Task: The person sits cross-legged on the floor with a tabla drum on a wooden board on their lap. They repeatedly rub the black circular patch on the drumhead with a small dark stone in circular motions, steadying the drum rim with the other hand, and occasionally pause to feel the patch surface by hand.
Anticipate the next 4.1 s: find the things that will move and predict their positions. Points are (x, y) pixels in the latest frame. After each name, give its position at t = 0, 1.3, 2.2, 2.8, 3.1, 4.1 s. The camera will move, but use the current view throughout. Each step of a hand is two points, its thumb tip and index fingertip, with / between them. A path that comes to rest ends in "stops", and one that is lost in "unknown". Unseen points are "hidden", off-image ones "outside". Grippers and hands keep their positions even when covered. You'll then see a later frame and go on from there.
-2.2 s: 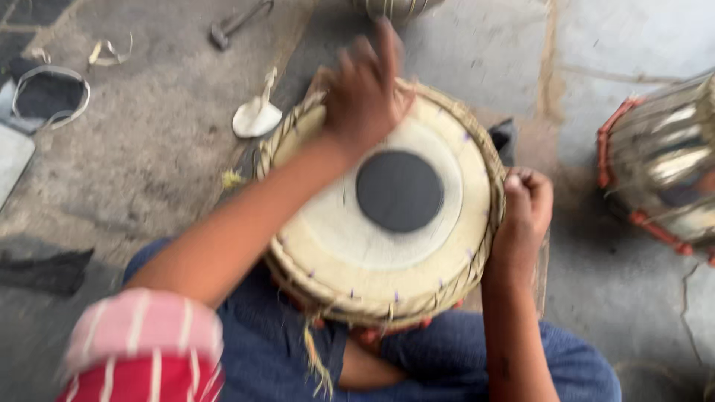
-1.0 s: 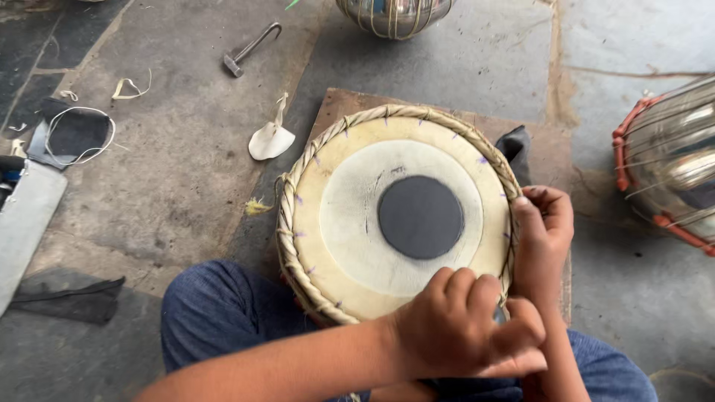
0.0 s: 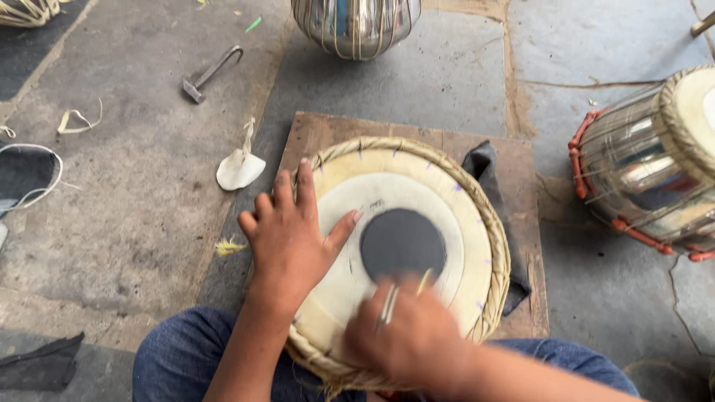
tabla drum with black patch and braided rim: (389, 255) (390, 259) (386, 259) (384, 258) (380, 255) (372, 246)
left hand: (349, 215)/(299, 163) (351, 212)/(298, 165) (339, 219)/(293, 166) (332, 204)/(295, 159) (331, 204)/(298, 161) (395, 167)/(384, 168)
right hand: (399, 219)/(409, 218) (416, 215)/(437, 216) (358, 312)/(376, 289) (366, 265)/(385, 247) (376, 288)/(402, 269) (452, 194)/(471, 164)

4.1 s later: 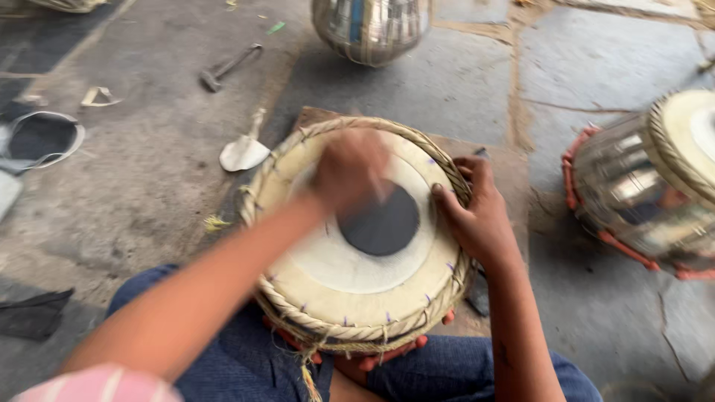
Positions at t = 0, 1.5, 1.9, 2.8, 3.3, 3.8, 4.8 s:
left hand: (386, 154)/(375, 154) (400, 156)/(389, 160) (393, 158)/(383, 163) (429, 231)/(414, 227) (449, 228)/(433, 212) (427, 154)/(406, 134) (415, 167)/(388, 130)
right hand: (440, 187)/(461, 162) (445, 187)/(453, 166) (443, 188)/(451, 168) (445, 188)/(452, 168) (450, 185)/(455, 172) (462, 184)/(469, 173) (475, 184)/(481, 177)

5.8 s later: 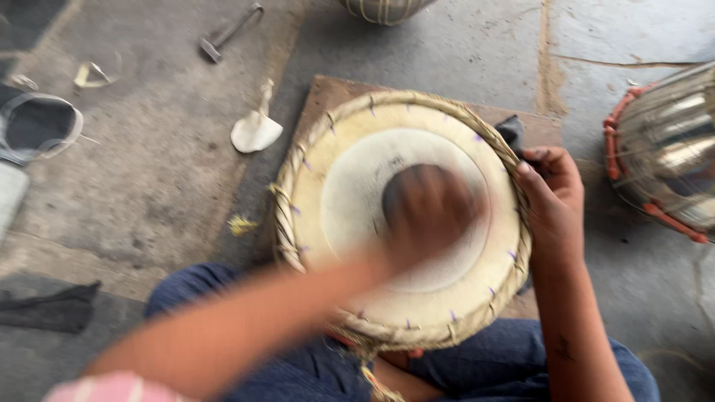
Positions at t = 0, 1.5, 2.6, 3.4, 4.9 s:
small dark polishing stone: hidden (542, 244) (529, 244) (466, 255) hidden
left hand: (477, 194)/(474, 165) (463, 384)/(439, 251) (457, 235)/(450, 166) (421, 373)/(392, 241) (350, 177)/(313, 123)
right hand: (523, 166)/(532, 156) (593, 214)/(563, 223) (576, 215)/(548, 220) (477, 233)/(471, 227) (379, 234)/(409, 207)

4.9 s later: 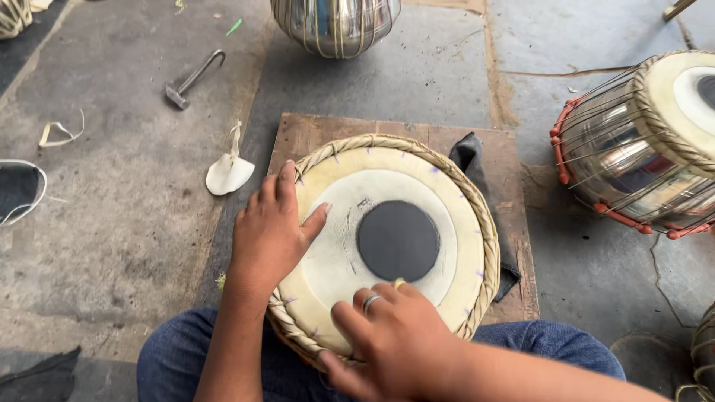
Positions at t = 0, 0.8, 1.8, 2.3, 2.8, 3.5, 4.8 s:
tabla drum with black patch and braided rim: (380, 250) (377, 245) (377, 248) (372, 254) (374, 257) (374, 257) (363, 241)
left hand: (323, 212)/(282, 165) (321, 206)/(276, 170) (326, 194)/(292, 150) (325, 201)/(299, 147) (323, 202)/(297, 154) (319, 198)/(296, 154) (438, 232)/(429, 215)
right hand: (356, 264)/(381, 234) (344, 282)/(364, 256) (380, 214)/(397, 191) (356, 263)/(366, 229) (350, 271)/(366, 237) (341, 291)/(367, 257) (455, 174)/(479, 147)

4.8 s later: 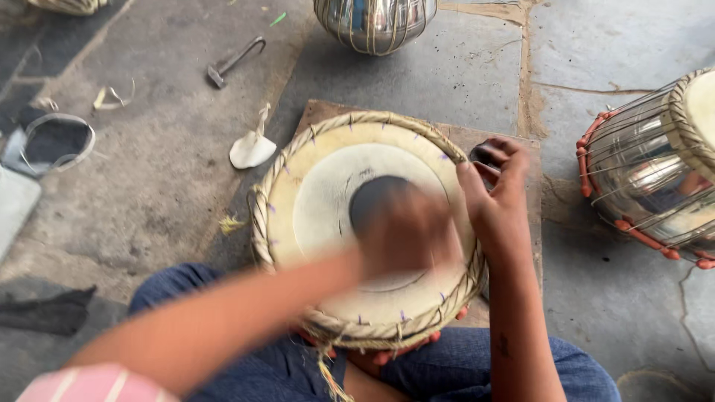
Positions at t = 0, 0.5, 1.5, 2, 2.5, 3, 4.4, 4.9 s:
left hand: (440, 219)/(433, 201) (414, 148)/(403, 131) (407, 165)/(397, 147) (400, 159)/(389, 140) (423, 232)/(419, 210) (414, 195)/(409, 173) (437, 226)/(441, 192) (433, 226)/(438, 190)
right hand: (466, 167)/(496, 143) (463, 175)/(510, 143) (450, 181)/(477, 155) (450, 180)/(472, 158) (446, 183)/(470, 158) (446, 179)/(468, 155) (455, 176)/(471, 161) (462, 173)/(466, 166)

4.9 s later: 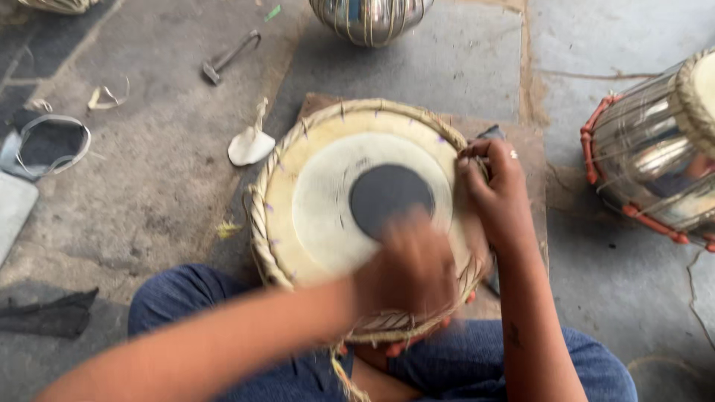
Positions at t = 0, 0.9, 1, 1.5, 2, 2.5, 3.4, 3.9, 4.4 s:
left hand: (437, 219)/(440, 182) (396, 122)/(389, 91) (404, 140)/(399, 109) (444, 227)/(448, 201) (400, 135)/(397, 110) (416, 124)/(412, 103) (446, 216)/(452, 192) (387, 129)/(380, 97) (438, 225)/(448, 194)

